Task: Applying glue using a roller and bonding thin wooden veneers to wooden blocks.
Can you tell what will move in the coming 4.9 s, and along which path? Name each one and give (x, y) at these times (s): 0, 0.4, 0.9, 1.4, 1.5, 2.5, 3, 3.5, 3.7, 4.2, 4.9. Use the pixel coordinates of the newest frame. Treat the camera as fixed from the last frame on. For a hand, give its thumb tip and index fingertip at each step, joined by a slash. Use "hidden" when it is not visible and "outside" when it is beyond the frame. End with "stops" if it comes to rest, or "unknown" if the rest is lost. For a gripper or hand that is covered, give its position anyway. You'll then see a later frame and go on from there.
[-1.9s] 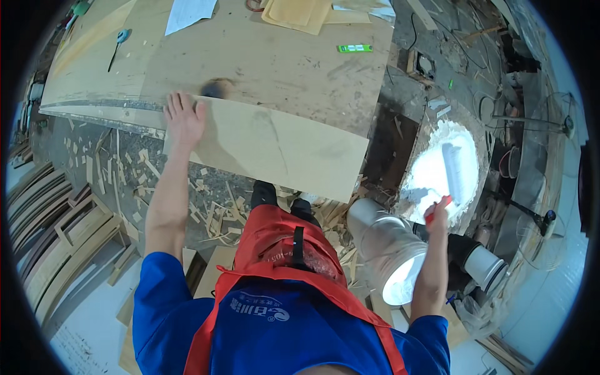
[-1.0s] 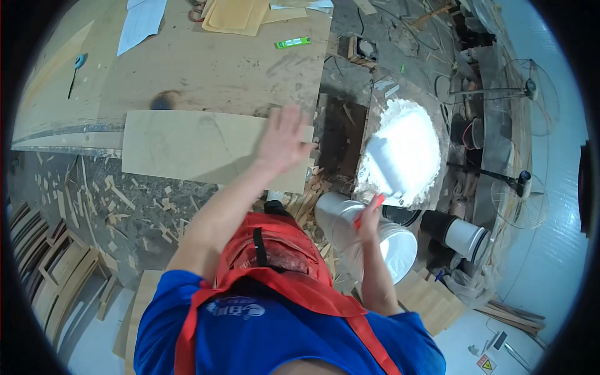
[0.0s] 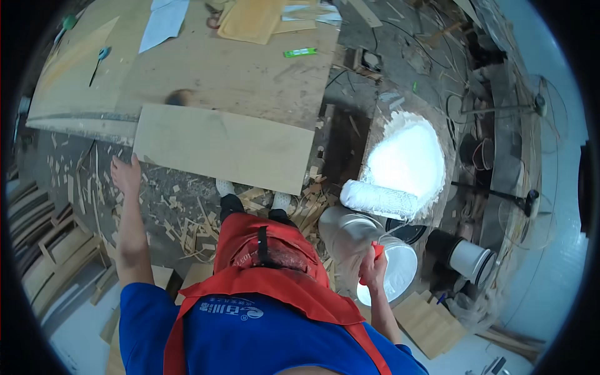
white glue roller with red handle: (378, 206) (271, 157) (155, 131) (313, 167) (303, 163) (322, 163) (179, 141) (153, 110) (152, 157) (171, 168) (303, 194)
left hand: (132, 155)/(112, 155) (120, 157)/(129, 160) (111, 165)/(134, 159) (106, 164)/(125, 163) (105, 164)/(126, 162) (106, 165)/(127, 163) (110, 163)/(134, 161) (117, 160)/(143, 163) (119, 162)/(145, 163) (122, 158)/(148, 161) (106, 159)/(130, 159)
right hand: (371, 246)/(366, 253) (308, 176)/(318, 169) (186, 132)/(199, 122) (349, 187)/(362, 180) (336, 179)/(349, 171) (354, 185)/(367, 183) (209, 156)/(225, 149) (151, 151)/(160, 157) (149, 186)/(159, 191) (178, 194)/(193, 189) (337, 208)/(353, 202)

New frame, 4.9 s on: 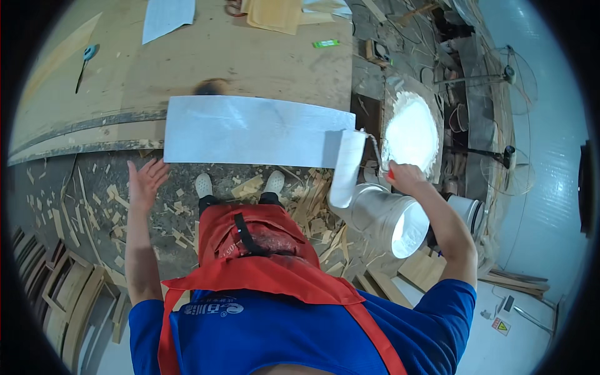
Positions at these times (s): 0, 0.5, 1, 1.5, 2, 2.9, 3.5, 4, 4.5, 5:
white glue roller with red handle: (352, 169) (256, 148) (284, 149) (285, 132) (247, 113) (368, 181) (397, 152) (391, 138) stops
left hand: (129, 160)/(156, 158) (134, 166)/(164, 161) (133, 165)/(162, 160) (133, 166)/(161, 161) (132, 164)/(158, 162) (124, 157)/(141, 160) (110, 197)/(120, 198) (119, 79)/(114, 73) unknown
right hand: (384, 176)/(393, 170) (298, 154)/(308, 145) (324, 152)/(332, 145) (325, 138)/(336, 134) (289, 115)/(300, 112) (365, 213)/(365, 221) (404, 162)/(406, 164) (286, 79)/(288, 76) (155, 48)/(158, 35) (156, 44)/(162, 31)

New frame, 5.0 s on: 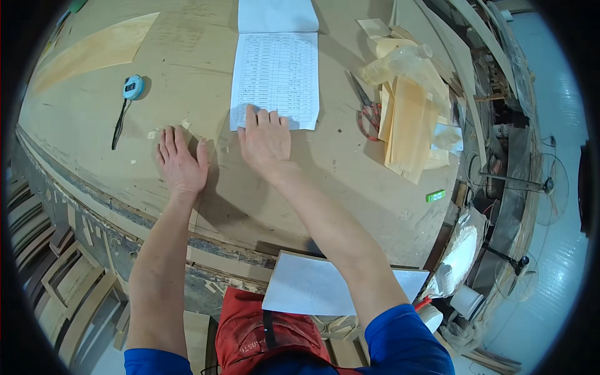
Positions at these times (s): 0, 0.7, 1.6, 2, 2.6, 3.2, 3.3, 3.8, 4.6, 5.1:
narrow wood veneer sheet: (409, 127) (409, 127) (409, 127) (409, 127) (409, 127) (409, 127) (409, 127) (409, 127) (408, 120) (442, 151)
right hand: (243, 128)/(253, 106) (304, 127)/(315, 110) (317, 125)/(325, 109) unknown

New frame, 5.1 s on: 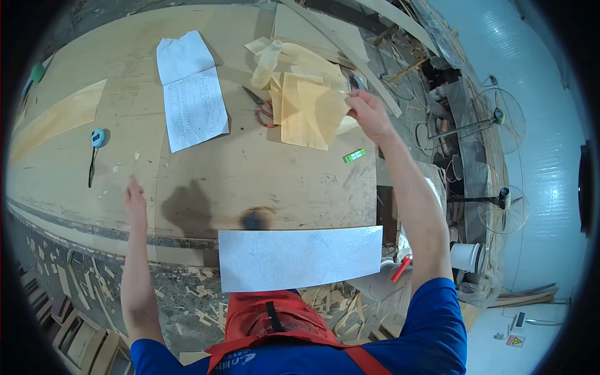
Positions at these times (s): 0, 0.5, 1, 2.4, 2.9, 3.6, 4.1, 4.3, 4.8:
narrow wood veneer sheet: (328, 111) (350, 152) (281, 259) (212, 294) (215, 257) (244, 267) (249, 264) (245, 264) (243, 265)
left hand: (134, 181)/(140, 192) (293, 190)/(312, 203) (258, 249)/(257, 230) (181, 287)/(176, 282) (197, 275)/(206, 258) (234, 291)/(238, 292) (242, 291)/(247, 295) (239, 291)/(244, 295) (237, 291)/(242, 296)
right hand: (348, 100)/(344, 103) (413, 133)/(398, 133) (328, 242)/(307, 246) (217, 272)/(190, 243) (208, 225)/(204, 215) (251, 219)/(253, 211) (259, 217)/(264, 207) (254, 217)/(258, 207) (251, 218)/(256, 208)

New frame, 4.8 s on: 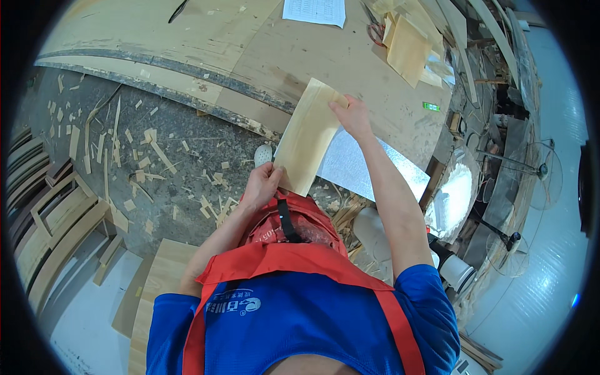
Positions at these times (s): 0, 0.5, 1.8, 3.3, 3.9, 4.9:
left hand: (282, 167)/(283, 176) (283, 167)/(284, 174) (279, 167)/(280, 174) (273, 167)/(278, 170) (272, 168)/(275, 172) (272, 155)/(271, 159)
right hand: (330, 103)/(335, 100) (333, 103)/(338, 100) (331, 104)/(339, 101) (298, 186)/(297, 188) (297, 159)/(305, 140) (287, 161)/(298, 140)

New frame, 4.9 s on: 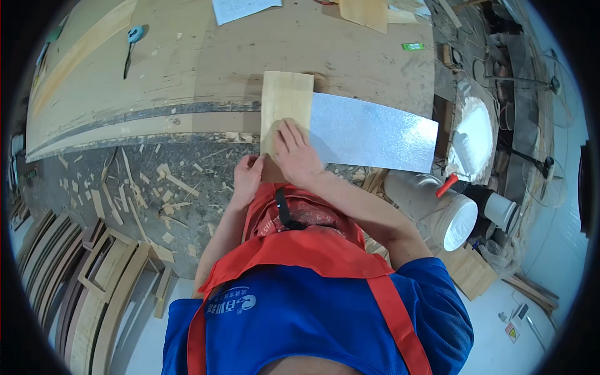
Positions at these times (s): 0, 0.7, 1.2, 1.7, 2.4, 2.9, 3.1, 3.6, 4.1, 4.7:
wide wood veneer sheet: (364, 13) (364, 13) (364, 13) (364, 13) (364, 13) (364, 13) (364, 13) (364, 13) outside outside
left hand: (263, 155)/(265, 159) (263, 156)/(264, 154) (264, 164)/(261, 151) (258, 183)/(262, 179) (305, 153)/(298, 120) (311, 150)/(302, 117) (302, 180)/(297, 149) (217, 108)/(217, 119) (220, 109)/(220, 121) (306, 54)/(344, 68)
right hand: (278, 157)/(281, 133) (316, 181)/(316, 188) (315, 181)/(316, 189) (317, 180)/(316, 187) (326, 184)/(324, 192) (337, 191)/(335, 198) (340, 190)/(341, 195) (355, 61)/(362, 70) (344, 6)/(354, 8) (476, 6)/outside

